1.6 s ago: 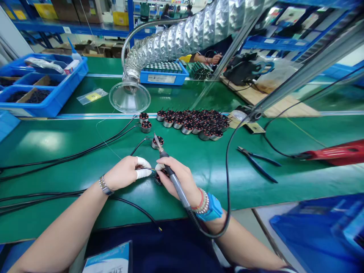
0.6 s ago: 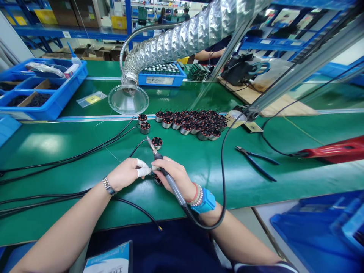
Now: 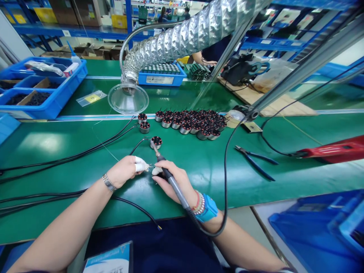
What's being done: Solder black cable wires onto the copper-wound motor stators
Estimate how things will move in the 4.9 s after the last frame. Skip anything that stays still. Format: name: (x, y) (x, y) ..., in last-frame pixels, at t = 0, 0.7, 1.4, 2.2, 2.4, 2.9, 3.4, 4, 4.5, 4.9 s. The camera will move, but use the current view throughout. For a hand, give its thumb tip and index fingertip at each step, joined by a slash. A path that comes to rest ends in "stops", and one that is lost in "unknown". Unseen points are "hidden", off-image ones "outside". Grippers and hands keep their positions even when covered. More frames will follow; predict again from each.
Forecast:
soldering iron: (172, 180) (188, 179) (215, 180) (213, 178) (213, 178) (219, 178) (209, 182) (173, 180) (173, 180) (170, 182)
black cable: (65, 195) (68, 194) (73, 192) (72, 193) (72, 193) (73, 192) (72, 193) stops
right hand: (157, 176)/(156, 166) (167, 169)/(166, 160) (186, 174)/(178, 174) (183, 173)/(176, 173) (184, 173)/(176, 173) (188, 172)/(181, 171) (182, 172)/(179, 165) (157, 172)/(154, 166) (160, 175)/(156, 167) (157, 175)/(154, 166)

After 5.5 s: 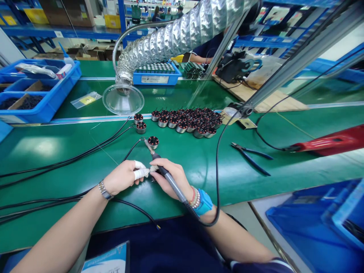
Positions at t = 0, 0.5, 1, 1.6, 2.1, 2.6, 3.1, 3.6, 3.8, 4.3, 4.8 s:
soldering iron: (169, 178) (177, 189) (175, 174) (215, 181) (212, 182) (211, 181) (215, 182) (213, 185) (215, 192) (224, 189) (228, 190)
right hand: (154, 173)/(150, 166) (159, 181)/(158, 175) (155, 170)/(156, 157) (186, 174)/(178, 173) (182, 176)/(175, 175) (181, 176)/(173, 175) (183, 175)/(176, 174) (180, 178)/(172, 177) (180, 181)/(171, 178) (188, 178)/(179, 176) (191, 178)/(181, 175)

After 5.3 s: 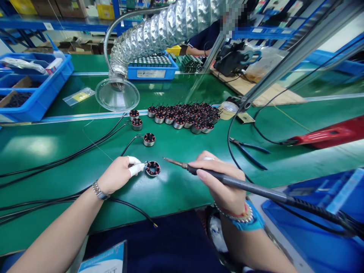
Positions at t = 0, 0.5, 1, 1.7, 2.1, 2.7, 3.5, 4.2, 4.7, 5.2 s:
soldering iron: (233, 182) (294, 135) (252, 127) (177, 176) (184, 175) (171, 178) (166, 183) (163, 182) (169, 178) (164, 177)
copper-wound motor stator: (152, 169) (152, 169) (152, 169) (160, 186) (167, 186) (163, 174) (159, 176) stops
black cable: (63, 199) (77, 195) (71, 192) (58, 197) (56, 198) (63, 201) (61, 203) (61, 202) (63, 201) (65, 201)
thin solder wire: (94, 144) (95, 144) (93, 144) (98, 139) (101, 140) (104, 145) stops
left hand: (145, 166)/(138, 175) (146, 167)/(139, 175) (141, 159)/(139, 168) (142, 165)/(139, 172) (142, 168)/(137, 177) (151, 174)/(149, 179) (147, 171)/(145, 176) (147, 172)/(143, 179) (147, 173)/(145, 178) (146, 173)/(146, 177)
right hand: (198, 171)/(189, 166) (260, 122)/(254, 120) (237, 116)/(235, 111) (159, 172)/(158, 166) (163, 174)/(163, 167) (159, 172)/(156, 165) (156, 174)/(149, 172) (153, 172)/(147, 170) (154, 173)/(152, 161) (153, 173)/(149, 161)

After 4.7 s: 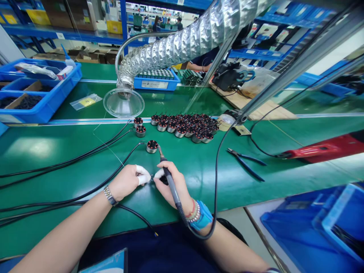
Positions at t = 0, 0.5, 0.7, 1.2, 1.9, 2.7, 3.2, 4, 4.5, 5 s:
soldering iron: (172, 185) (167, 184) (159, 184) (174, 177) (168, 177) (173, 175) (167, 185) (170, 193) (169, 193) (165, 190)
right hand: (157, 179)/(156, 167) (156, 179)/(153, 168) (157, 179)/(152, 168) (155, 175)/(155, 164) (155, 175)/(149, 172) (157, 177)/(154, 166) (159, 180)/(153, 171) (160, 183)/(156, 181) (160, 183)/(156, 179) (158, 182)/(154, 173)

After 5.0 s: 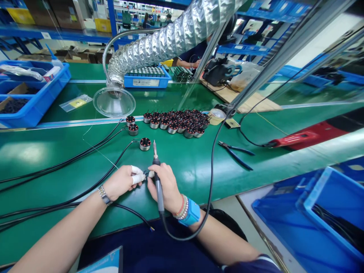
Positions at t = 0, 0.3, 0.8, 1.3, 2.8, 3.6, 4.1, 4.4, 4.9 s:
soldering iron: (159, 185) (170, 181) (169, 170) (176, 156) (176, 175) (179, 184) stops
copper-wound motor stator: (154, 178) (158, 172) (148, 152) stops
copper-wound motor stator: hidden hidden hidden hidden (167, 175) (171, 184) stops
black cable: (65, 206) (64, 205) (67, 202) (73, 194) (78, 197) stops
black cable: (117, 205) (117, 205) (117, 205) (117, 205) (89, 217) (114, 220) stops
thin solder wire: (100, 153) (98, 151) (96, 147) (97, 146) (107, 162) (130, 158) (127, 160) (130, 162) (130, 165)
left hand: (147, 177)/(142, 184) (146, 171)/(140, 183) (136, 165)/(139, 158) (134, 158)/(131, 146) (149, 192)/(146, 192) (169, 175)/(160, 181) (165, 185)/(154, 192) (167, 182)/(158, 188) (172, 189)/(163, 194)
right hand: (152, 178)/(146, 170) (158, 179)/(157, 169) (160, 170)/(160, 157) (169, 157)/(170, 145) (166, 185)/(169, 165) (171, 194)/(171, 176) (170, 193)/(170, 175) stops

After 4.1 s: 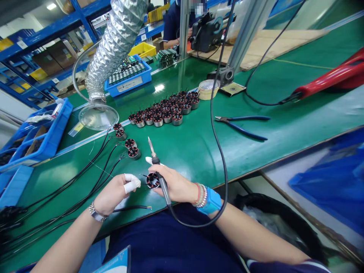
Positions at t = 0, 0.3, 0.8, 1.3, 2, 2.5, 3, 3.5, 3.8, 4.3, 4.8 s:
soldering iron: (162, 179) (161, 179) (160, 179) (163, 177) (149, 192) (143, 190) (147, 182) (145, 184) (143, 188) (147, 177) (147, 182)
copper-wound motor stator: (153, 180) (152, 180) (152, 180) (152, 178) (135, 183) (134, 184) (139, 179) (137, 180) (136, 181) (136, 177) (138, 179)
black cable: (69, 221) (69, 221) (69, 221) (76, 221) (53, 215) (50, 214) (50, 214) (49, 214) (48, 214) (42, 215) (44, 217)
thin solder wire: (101, 168) (102, 170) (102, 172) (103, 174) (92, 167) (92, 167) stops
left hand: (143, 183)/(136, 191) (143, 180)/(139, 187) (147, 186)/(144, 191) (139, 202)/(139, 204) (131, 185)/(138, 184) (131, 186)/(137, 186) (129, 182)/(134, 180) (125, 178)/(131, 175) (125, 177)/(130, 175) (128, 188)/(133, 190) (125, 179)/(134, 176)
right hand: (156, 189)/(149, 172) (155, 188)/(148, 172) (154, 188)/(148, 173) (155, 185)/(149, 171) (143, 189)/(132, 186) (137, 190)/(126, 183) (139, 180)/(131, 175) (135, 180)/(128, 174) (135, 182)/(128, 176) (130, 185)/(130, 171) (136, 181)/(130, 174)

